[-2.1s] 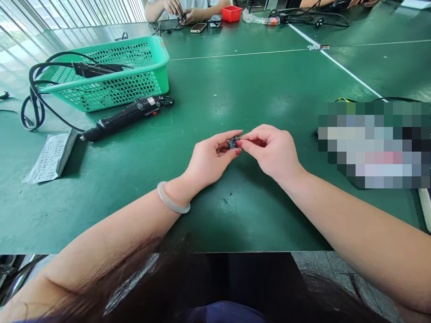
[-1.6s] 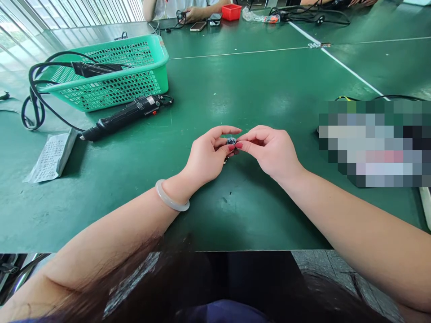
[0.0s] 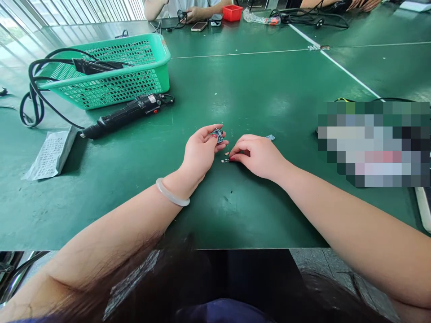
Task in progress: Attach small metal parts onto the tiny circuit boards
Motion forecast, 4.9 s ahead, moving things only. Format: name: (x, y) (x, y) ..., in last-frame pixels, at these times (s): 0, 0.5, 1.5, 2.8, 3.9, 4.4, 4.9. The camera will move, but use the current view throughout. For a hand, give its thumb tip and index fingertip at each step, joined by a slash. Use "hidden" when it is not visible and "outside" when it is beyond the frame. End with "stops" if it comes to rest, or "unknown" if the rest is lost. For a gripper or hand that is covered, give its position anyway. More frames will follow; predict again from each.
tiny circuit board: (219, 135) (222, 139) (233, 143) (234, 145) (230, 140) (229, 140) (219, 134)
left hand: (216, 136)/(223, 128) (218, 139)/(226, 130) (233, 141)/(233, 139) (231, 145)/(240, 145) (227, 140)/(236, 135) (226, 139)/(234, 134) (215, 135)/(217, 129)
right hand: (230, 156)/(229, 161) (234, 155)/(233, 159) (244, 137)/(233, 139) (244, 138)/(237, 148) (237, 143)/(227, 143) (238, 144)/(227, 140) (232, 164)/(231, 163)

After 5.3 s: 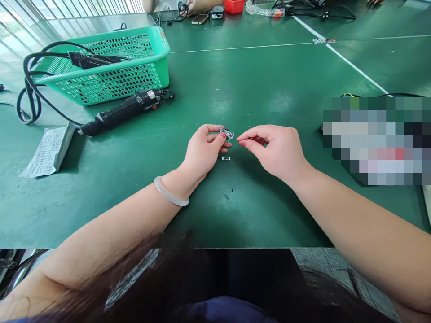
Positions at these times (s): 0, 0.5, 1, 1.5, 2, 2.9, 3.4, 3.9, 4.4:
tiny circuit board: (227, 134) (231, 136) (234, 135) (236, 135) (236, 134) (236, 139) (236, 141) (236, 144) (235, 145)
small silver metal bracket: (226, 158) (226, 158) (226, 158) (226, 158) (226, 158) (228, 160) (233, 141) stops
left hand: (225, 133)/(225, 130) (234, 136)/(229, 134) (236, 134)/(228, 137) (239, 135)/(227, 138) (238, 135)/(226, 136) (223, 159)/(223, 160) (225, 139)/(227, 141) (227, 142)/(228, 143) (226, 144)/(226, 144)
right hand: (241, 141)/(236, 144) (240, 138)/(236, 143) (242, 136)/(236, 139) (243, 131)/(238, 136) (239, 132)/(238, 129) (238, 143)/(238, 142) (236, 145)/(236, 144) (235, 147)/(233, 147) (235, 149)/(233, 148)

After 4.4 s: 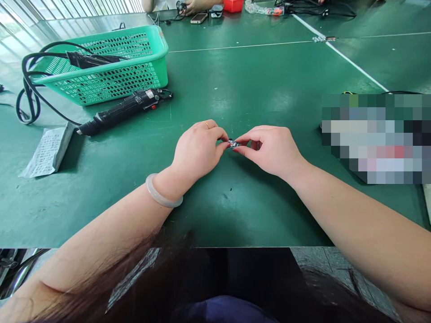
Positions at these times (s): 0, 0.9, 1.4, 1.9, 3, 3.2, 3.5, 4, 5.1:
left hand: (224, 143)/(225, 143) (231, 144)/(228, 144) (233, 143)/(229, 145) (232, 144)/(228, 147) (233, 145)/(229, 143) (233, 145)/(230, 142) (233, 145)/(229, 142) (235, 144)/(229, 145) (238, 149)/(230, 149)
right hand: (234, 148)/(232, 147) (238, 144)/(232, 138) (238, 145)/(233, 143) (237, 146)/(233, 146) (239, 144)/(232, 135) (238, 143)/(230, 139) (238, 144)/(229, 139) (239, 142)/(232, 136) (239, 141)/(244, 148)

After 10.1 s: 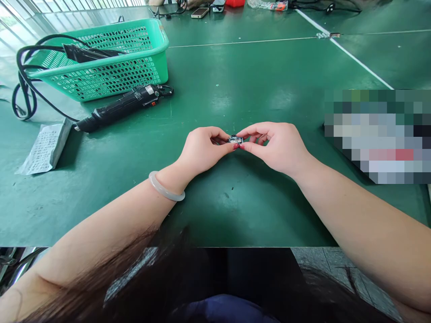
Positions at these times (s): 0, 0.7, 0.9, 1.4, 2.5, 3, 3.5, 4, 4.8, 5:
tiny circuit board: (236, 139) (235, 139) (235, 139) (233, 135) (230, 134) (230, 139) (189, 139) (114, 185) (124, 190) (123, 189)
small silver metal bracket: (235, 140) (234, 140) (234, 140) (233, 136) (231, 133) (232, 137) hidden hidden (122, 191) (122, 190)
left hand: (240, 146)/(231, 145) (240, 146)/(232, 145) (239, 146)/(231, 145) (235, 140)/(230, 139) (232, 139)/(227, 138) (229, 133)/(238, 134) (191, 136)/(197, 131) (109, 186)/(122, 180) (121, 189)/(131, 184) (124, 189)/(129, 182)
right hand: (239, 144)/(236, 140) (239, 145)/(239, 143) (238, 144)/(241, 143) (240, 139)/(234, 135) (237, 138)/(231, 133) (231, 144)/(225, 135) (236, 141)/(230, 128) stops

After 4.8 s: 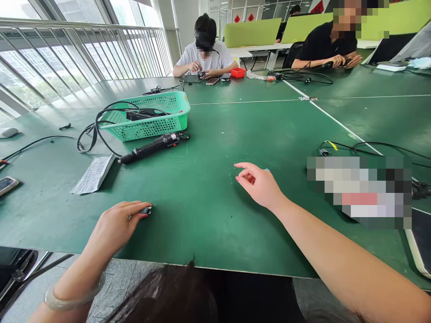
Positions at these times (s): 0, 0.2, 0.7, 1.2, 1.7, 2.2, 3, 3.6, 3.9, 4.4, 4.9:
tiny circuit board: (146, 211) (146, 210) (151, 196) (234, 168) (224, 167) (230, 172) (236, 175) stops
small silver metal bracket: (147, 211) (148, 210) (189, 201) (234, 190) stops
left hand: (145, 210)/(152, 207) (147, 210)/(151, 204) (159, 195)/(160, 192) (237, 166)/(239, 165) (229, 166)/(229, 163) (229, 168)/(233, 161) (235, 173)/(242, 169) (236, 177)/(244, 170) (242, 183)/(244, 169) (240, 178)/(241, 167) (239, 181)/(243, 167)
right hand: (237, 177)/(233, 169) (237, 177)/(233, 168) (237, 177)/(232, 169) (248, 170)/(243, 164) (238, 182)/(232, 183) (239, 184)/(236, 187) (241, 176)/(241, 181) (243, 173)/(245, 181) (244, 173)/(246, 181) (241, 175)/(240, 177) (243, 173)/(242, 179)

